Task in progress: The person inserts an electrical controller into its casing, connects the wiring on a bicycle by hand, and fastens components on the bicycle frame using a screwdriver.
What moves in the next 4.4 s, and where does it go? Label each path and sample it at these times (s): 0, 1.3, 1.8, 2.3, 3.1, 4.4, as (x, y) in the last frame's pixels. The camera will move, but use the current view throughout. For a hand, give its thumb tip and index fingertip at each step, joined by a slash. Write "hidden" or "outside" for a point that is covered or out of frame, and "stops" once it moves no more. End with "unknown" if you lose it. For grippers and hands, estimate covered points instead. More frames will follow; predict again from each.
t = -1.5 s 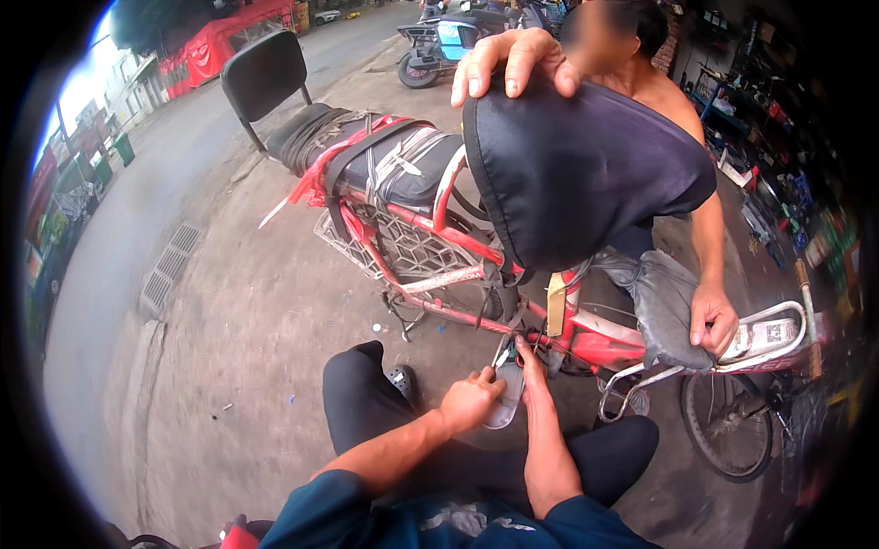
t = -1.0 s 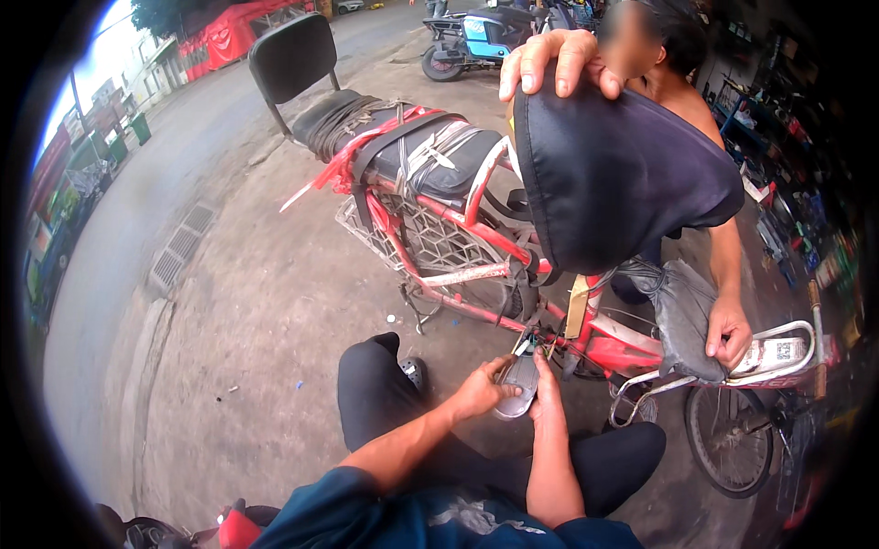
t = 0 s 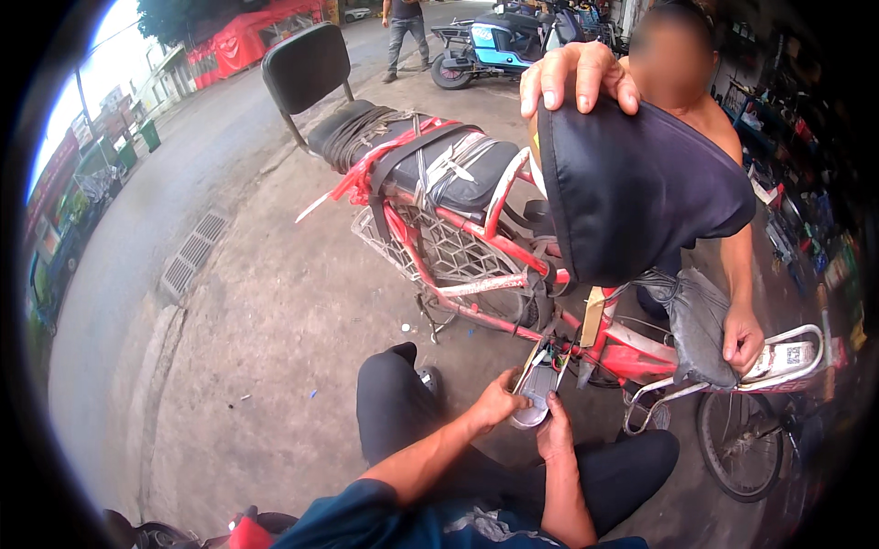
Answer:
ribbed silver controller: (538, 386) (550, 388) (551, 391) (547, 402) (533, 392) (535, 390)
left hand: (529, 403)/(524, 370) (531, 360)/(553, 366) (535, 367)/(553, 371) (535, 374)/(552, 377) (515, 370)/(537, 375) (517, 365)/(535, 373)
right hand: (555, 396)/(541, 389) (569, 394)/(551, 394) (545, 413)/(563, 382) (544, 421)/(558, 389) (527, 413)/(544, 388) (548, 388)/(533, 391)

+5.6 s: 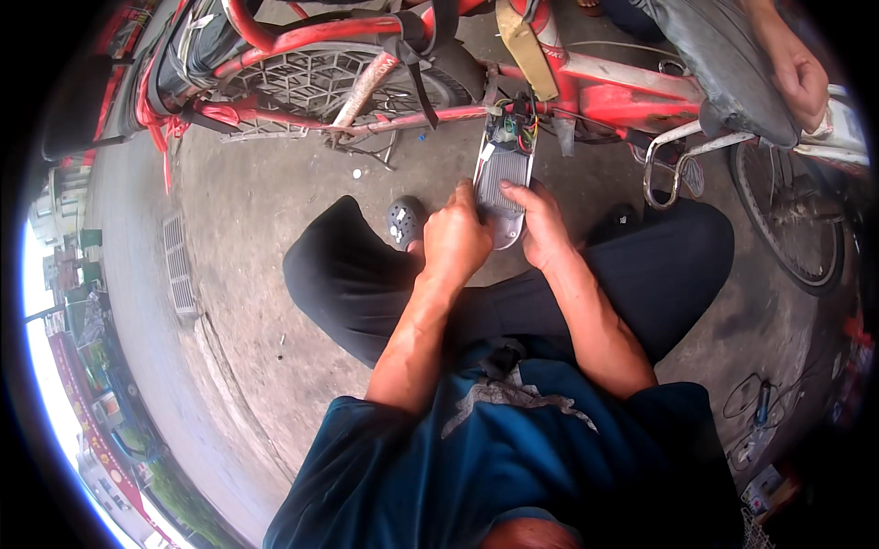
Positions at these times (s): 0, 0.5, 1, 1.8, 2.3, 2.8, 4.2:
cream oval plastic casing: (501, 203) (501, 202) (490, 203) (469, 198) stops
ribbed silver controller: (504, 183) (503, 180) (497, 181) (478, 177) (482, 179) hidden hidden
bundle of colored wires and connectors: (511, 130) (511, 128) (504, 133) (493, 134) (492, 138) (482, 141) (488, 131)
left hand: (480, 216)/(468, 184) (483, 214)/(470, 181) (482, 154)/(474, 141) (455, 130)/(453, 133) (447, 144)/(457, 144) (456, 151)/(471, 142) (476, 153)/(479, 146)
right hand: (506, 184)/(499, 176) (507, 174)/(500, 171) (507, 174)/(496, 168) (503, 167)/(489, 168) (503, 165)/(501, 167) (491, 127)/(473, 143) (491, 129)/(491, 138)

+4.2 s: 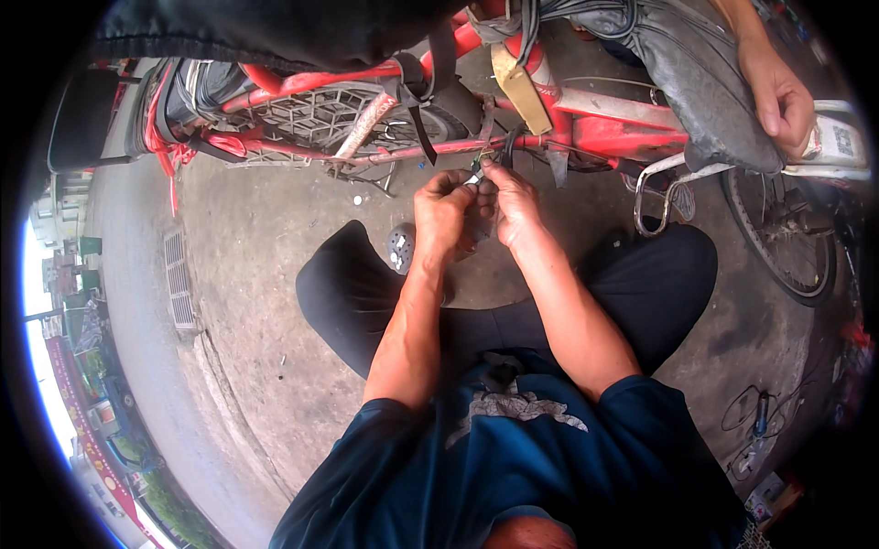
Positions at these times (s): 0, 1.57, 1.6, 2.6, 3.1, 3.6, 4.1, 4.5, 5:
cream oval plastic casing: (468, 233) (477, 226) (481, 226) (491, 235) (501, 240) (500, 241) (499, 242) (493, 243) (489, 242)
ribbed silver controller: hidden (482, 209) (485, 209) (500, 215) (508, 212) (504, 212) (502, 213) (495, 211) (493, 206)
bundle of colored wires and connectors: (483, 165) (492, 172) (494, 172) (506, 166) (510, 164) (506, 164) (498, 166) (493, 166) (490, 155)
left hand: (472, 187)/(475, 180) (474, 179)/(474, 172) (474, 178)/(474, 171) (497, 257)/(472, 219) (483, 246)/(487, 216) (481, 249)/(482, 217) (489, 247)/(492, 209) (483, 240)/(486, 217) (481, 235)/(482, 219)
right hand: (486, 162)/(486, 171) (516, 187)/(495, 208) (513, 187)/(486, 208) (548, 177)/(503, 175) (546, 175)/(495, 176) (541, 174)/(492, 175) (533, 173)/(486, 177) (522, 177)/(475, 183) (526, 175)/(474, 175)

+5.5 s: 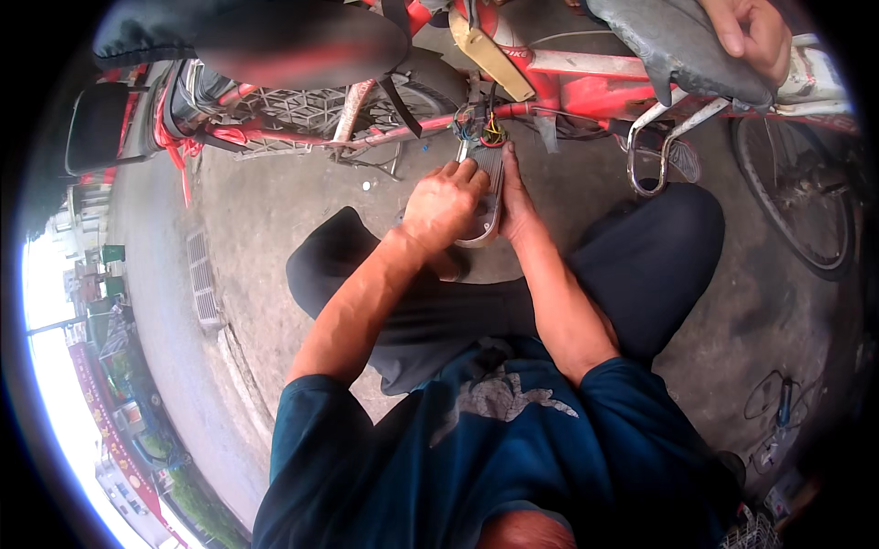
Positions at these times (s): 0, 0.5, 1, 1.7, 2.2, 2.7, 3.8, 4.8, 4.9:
cream oval plastic casing: (485, 210) (474, 205) (473, 206) (471, 203) (470, 195) (471, 198) (463, 199) (471, 201) (470, 201)
left hand: (473, 205)/(475, 189) (458, 200)/(474, 171) (453, 196)/(465, 173) (450, 203)/(440, 184) (443, 197)/(435, 183) (458, 200)/(455, 178) (460, 156)/(457, 159) stops
right hand: (517, 141)/(468, 150) (515, 138)/(466, 147) (510, 138)/(471, 145) (484, 155)/(481, 151) (481, 162)/(479, 155) (489, 148)/(472, 152) (485, 150)/(484, 150) (498, 151)/(476, 153) (505, 150)/(476, 151)

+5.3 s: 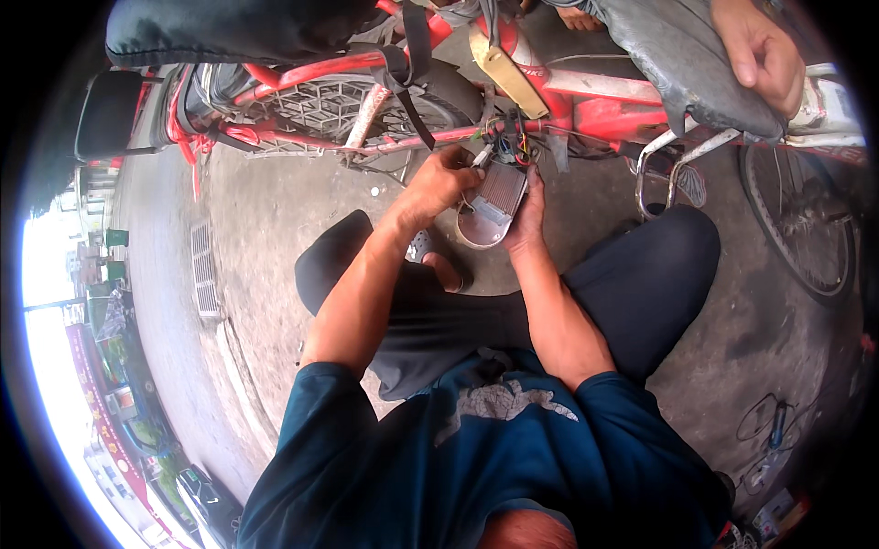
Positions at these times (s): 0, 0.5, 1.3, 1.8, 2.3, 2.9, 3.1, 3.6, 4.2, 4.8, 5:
cream oval plastic casing: (488, 215) (488, 213) (488, 216) (496, 215) (502, 216) (503, 228) (505, 235) (507, 216) stops
ribbed silver controller: (499, 191) (495, 189) (492, 192) (501, 193) (509, 198) (512, 209) (511, 206) stops
bundle of colored wires and connectors: (510, 145) (503, 143) (496, 143) (499, 140) (521, 146) (504, 135) (493, 136) (500, 154) stops
left hand: (480, 177)/(477, 173) (473, 210)/(471, 169) (472, 195)/(462, 175) (480, 183)/(475, 175) (512, 142)/(486, 125) (503, 151)/(495, 135) (504, 159)/(493, 136) (471, 139)/(469, 130) (484, 143)/(488, 130) (476, 140)/(483, 134) (473, 137)/(481, 132)
right hand: (538, 165)/(494, 158) (536, 160)/(486, 161) (521, 161)/(491, 159) (518, 149)/(502, 150) (519, 158)/(516, 158) (516, 132)/(502, 146) (507, 134)/(498, 143) (515, 133)/(503, 139) (520, 131)/(507, 133) stops

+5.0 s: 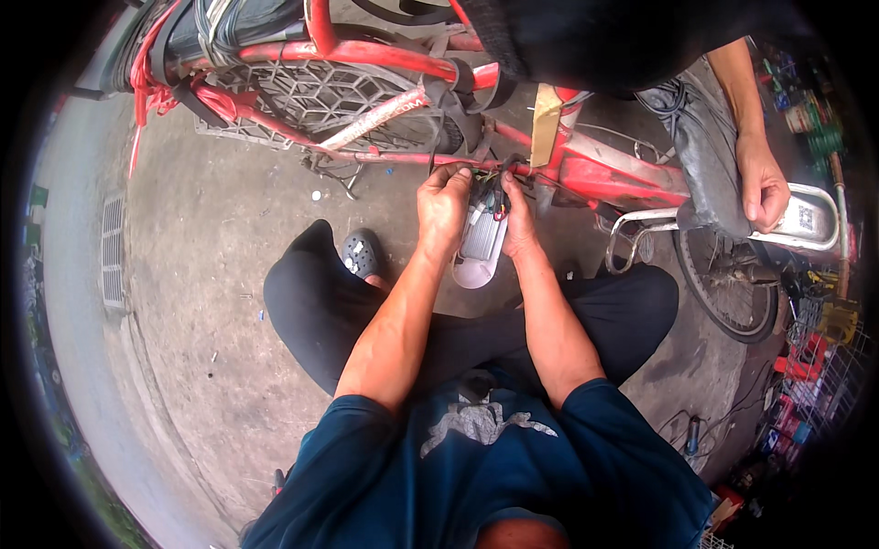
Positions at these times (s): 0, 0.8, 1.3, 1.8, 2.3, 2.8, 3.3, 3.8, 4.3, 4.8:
bundle of colored wires and connectors: (489, 194) (488, 192) (486, 192) (486, 190) (489, 189) (485, 191) (489, 187) (500, 183) stops
left hand: (469, 170)/(474, 165) (483, 197)/(481, 188) (467, 185)/(466, 183) (473, 189)/(470, 192) (476, 196)/(471, 190) (475, 189)/(471, 189) (475, 183)/(468, 178) (483, 172)/(480, 168) (485, 164)/(486, 164) (491, 166)/(494, 167)
right hand: (510, 174)/(490, 173) (503, 174)/(490, 172) (490, 185)/(485, 182) (515, 178)/(486, 179) (512, 175)/(487, 175) (499, 184)/(483, 180) (480, 195)/(505, 182) (514, 187)/(514, 174) (509, 204)/(513, 199) (516, 199)/(520, 182)

